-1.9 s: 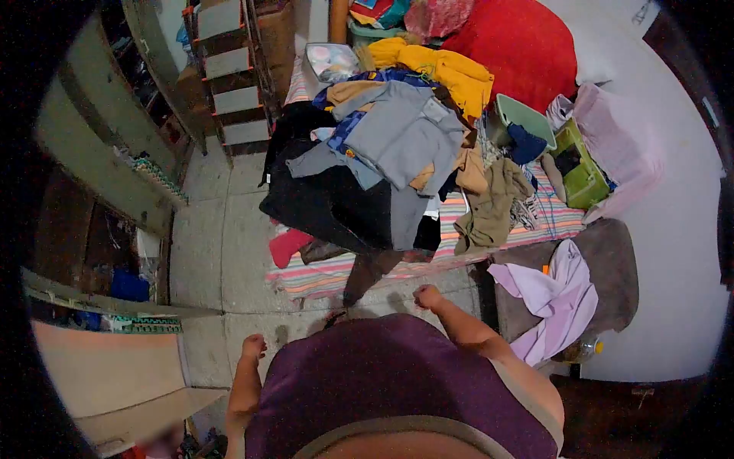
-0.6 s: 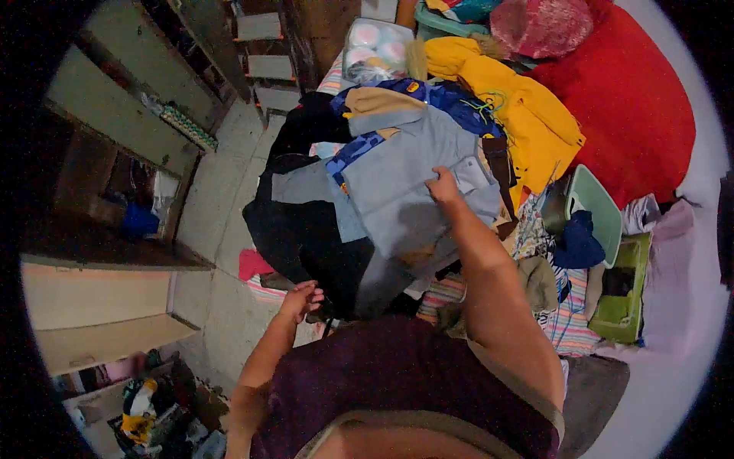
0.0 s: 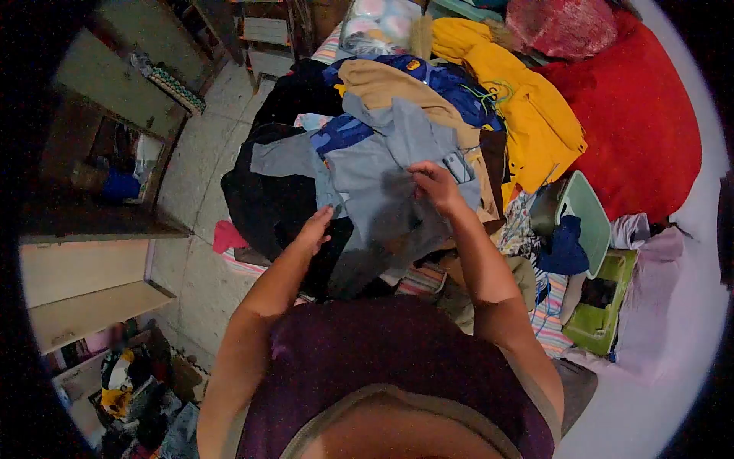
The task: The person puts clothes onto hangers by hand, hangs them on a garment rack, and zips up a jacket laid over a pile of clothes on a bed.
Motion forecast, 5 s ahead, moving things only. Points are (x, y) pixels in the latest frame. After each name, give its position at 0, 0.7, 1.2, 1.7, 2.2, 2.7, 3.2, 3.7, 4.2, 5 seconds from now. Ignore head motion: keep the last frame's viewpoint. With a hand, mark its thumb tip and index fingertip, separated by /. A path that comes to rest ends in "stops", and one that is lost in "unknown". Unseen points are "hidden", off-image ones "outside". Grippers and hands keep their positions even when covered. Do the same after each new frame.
light gray sweatshirt on hanger: (384, 184) (395, 178) (387, 183) (389, 186) (394, 190) (384, 199) (346, 284) (322, 421) (315, 384) (312, 233)
left hand: (331, 210)/(329, 209) (349, 208)/(351, 211) (332, 215)/(339, 214) (309, 220)/(312, 223) (306, 237)/(308, 237) (323, 247)/(328, 245) (280, 300)/(275, 280) (296, 368)/(303, 340) (281, 316)/(288, 303) (342, 195)/(331, 178)
right hand: (415, 178)/(411, 172) (427, 179)/(423, 168) (432, 175)/(429, 172) (465, 155)/(463, 149) (471, 198)/(477, 195) (440, 203)/(444, 195) (364, 290)/(369, 275) (337, 372)/(341, 357) (458, 298)/(459, 294) (492, 293)/(494, 286)

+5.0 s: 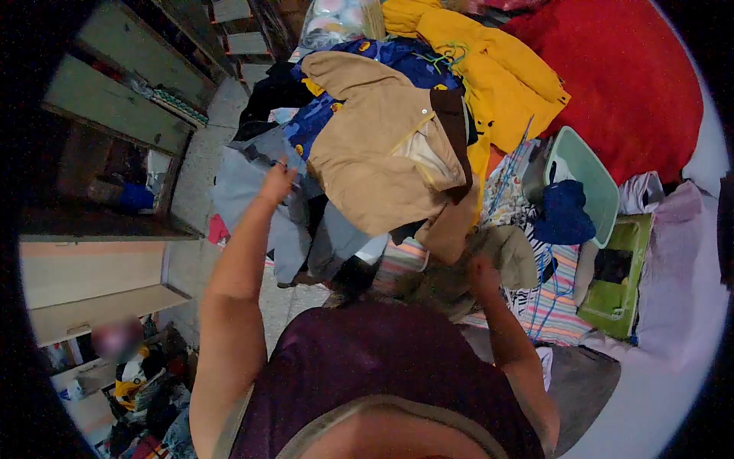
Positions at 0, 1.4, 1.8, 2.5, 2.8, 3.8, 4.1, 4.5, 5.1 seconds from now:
light gray sweatshirt on hanger: (258, 201) (249, 179) stops
tan jacket with brown collar: (378, 149) (390, 166) (382, 172) (377, 175) (377, 175) (382, 159) (379, 159) stops
thin blue hanger: (505, 189) (483, 113) (431, 133) (417, 129) (420, 134) (463, 123) stops
left hand: (295, 171)/(287, 157) (389, 113)/(385, 107) (365, 98)/(366, 107) (360, 92)/(366, 96) (349, 84)/(354, 93) (324, 184)/(325, 185) (323, 189)/(325, 192) (316, 189)/(322, 186) (317, 193)/(322, 189)
right hand: (473, 265)/(476, 257) (479, 98)/(471, 105) (446, 134)/(440, 143) (437, 144)/(432, 150) (444, 151)/(442, 159) (466, 114)/(463, 123) (464, 122)/(470, 128) (388, 169)/(395, 169) (389, 177)/(391, 173)

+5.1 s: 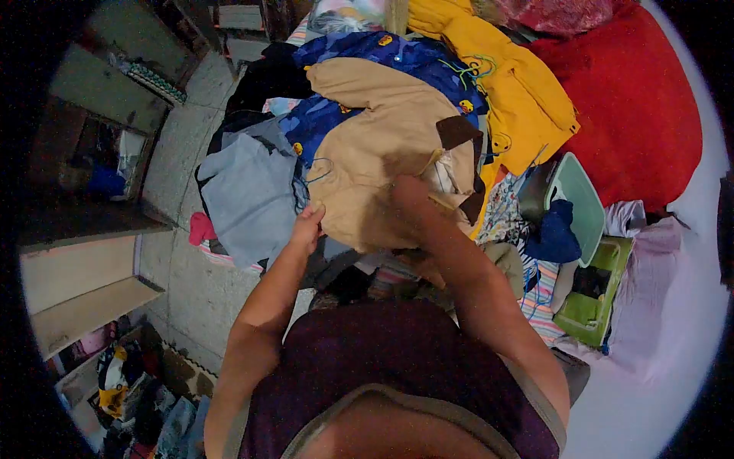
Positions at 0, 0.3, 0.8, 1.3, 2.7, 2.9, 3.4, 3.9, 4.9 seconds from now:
light gray sweatshirt on hanger: (250, 197) (250, 197) (250, 197) (250, 197) (241, 241) (226, 277) (224, 429) outside outside
tan jacket with brown collar: (382, 166) (385, 167) (389, 163) (393, 166) (380, 192) (369, 230) (319, 346) (262, 443) outside
thin blue hanger: (491, 149) (491, 149) (491, 149) (491, 149) (466, 168) (434, 196) (293, 333) (173, 447) outside
left hand: (323, 206)/(328, 201) (324, 207)/(328, 202) (323, 209)/(326, 207) (317, 211)/(320, 212) (247, 222)/(244, 216) (188, 274)/(189, 266) (167, 436)/(161, 427) outside outside
right hand: (399, 190)/(400, 185) (395, 188)/(393, 186) (394, 187)/(394, 182) (469, 161)/(471, 161) (466, 165)/(463, 166) (441, 188)/(439, 189) (277, 301)/(302, 298) (173, 438)/(179, 436) outside

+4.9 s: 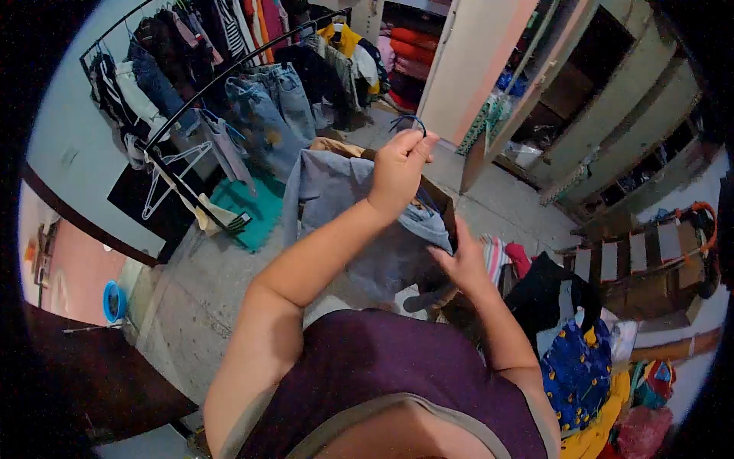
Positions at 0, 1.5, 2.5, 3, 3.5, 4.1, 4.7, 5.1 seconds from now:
light gray sweatshirt on hanger: (367, 235) (386, 85) (383, 45) (352, 52) (326, 66) (317, 67) (337, 96) (337, 96)
tan jacket with brown collar: (434, 207) (438, 84) (385, 40) (362, 53) (339, 72) (330, 75) (346, 99) (346, 99)
thin blue hanger: (413, 135) (401, 49) (388, 18) (345, 18) (314, 27) hidden hidden hidden
gray knit garment on white hanger: hidden (329, 33) (330, 59) (311, 74) stops
left hand: (432, 137)/(433, 141) (312, 43)/(313, 42) (315, 32)/(314, 35) (298, 38)/(298, 41) (297, 43)/(293, 42) (306, 42)/(301, 38) (336, 76)/(337, 69) (364, 126)/(372, 124)
right hand: (439, 250)/(454, 214) (419, 80)/(420, 77) (407, 38)/(408, 36) (372, 35)/(372, 33) (337, 44)/(336, 41) (332, 42)/(336, 46) (395, 109)/(398, 109) (418, 212)/(420, 218)

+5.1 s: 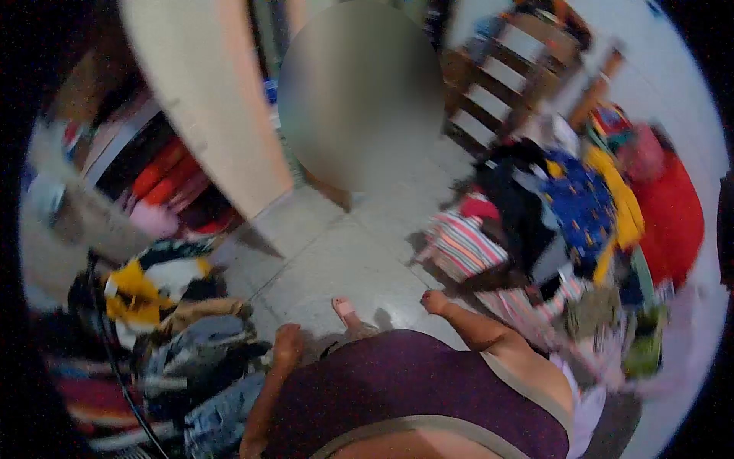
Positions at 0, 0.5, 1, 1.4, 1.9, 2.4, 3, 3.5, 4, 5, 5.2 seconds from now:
left hand: (303, 342)/(300, 330) (409, 340)/(409, 329) (499, 323)/(496, 315) (523, 289)/(520, 285) (528, 266)/(524, 264) (546, 267)/(542, 268) (558, 259)/(555, 259) (561, 244)/(558, 243) (574, 221)/(571, 224) (578, 216)/(577, 216) (577, 218)/(576, 218)
right hand: (422, 308)/(425, 306) (479, 365)/(480, 365) (541, 343)/(540, 346) (551, 331)/(549, 335) (566, 282)/(563, 283) (587, 245)/(584, 247) (573, 227)/(571, 222) (567, 220)/(565, 218) (580, 225)/(579, 220) (569, 225)/(567, 225) (572, 224)/(570, 225)

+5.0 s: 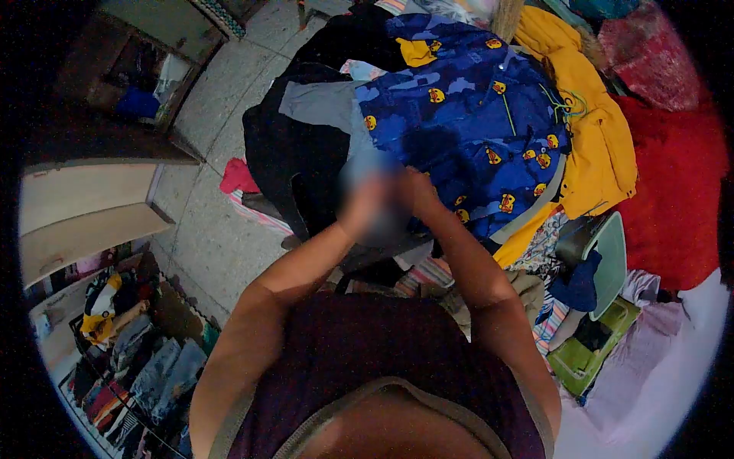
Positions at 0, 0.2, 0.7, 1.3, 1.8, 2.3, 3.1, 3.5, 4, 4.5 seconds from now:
blue duck-print jacket: (461, 132) (460, 133) (461, 128) (463, 133) (466, 134) (471, 138) (470, 142) (470, 142) (470, 144) (478, 141)
left hand: (389, 184)/(393, 180) (390, 185)/(391, 183) (382, 167)/(385, 168) (375, 133)/(374, 136) (402, 155)/(396, 152) (416, 172)/(410, 172) (413, 186)/(406, 184) (412, 184)/(402, 194) (393, 189)/(388, 201) (404, 190)/(394, 204)
right hand: (392, 187)/(392, 183) (393, 188)/(397, 185) (400, 187)/(402, 185) (406, 199)/(407, 195) (409, 194)/(409, 190) (414, 195)/(413, 193) (420, 196)/(419, 198) (414, 197)/(415, 198) (416, 196)/(424, 183) (401, 205)/(410, 196)

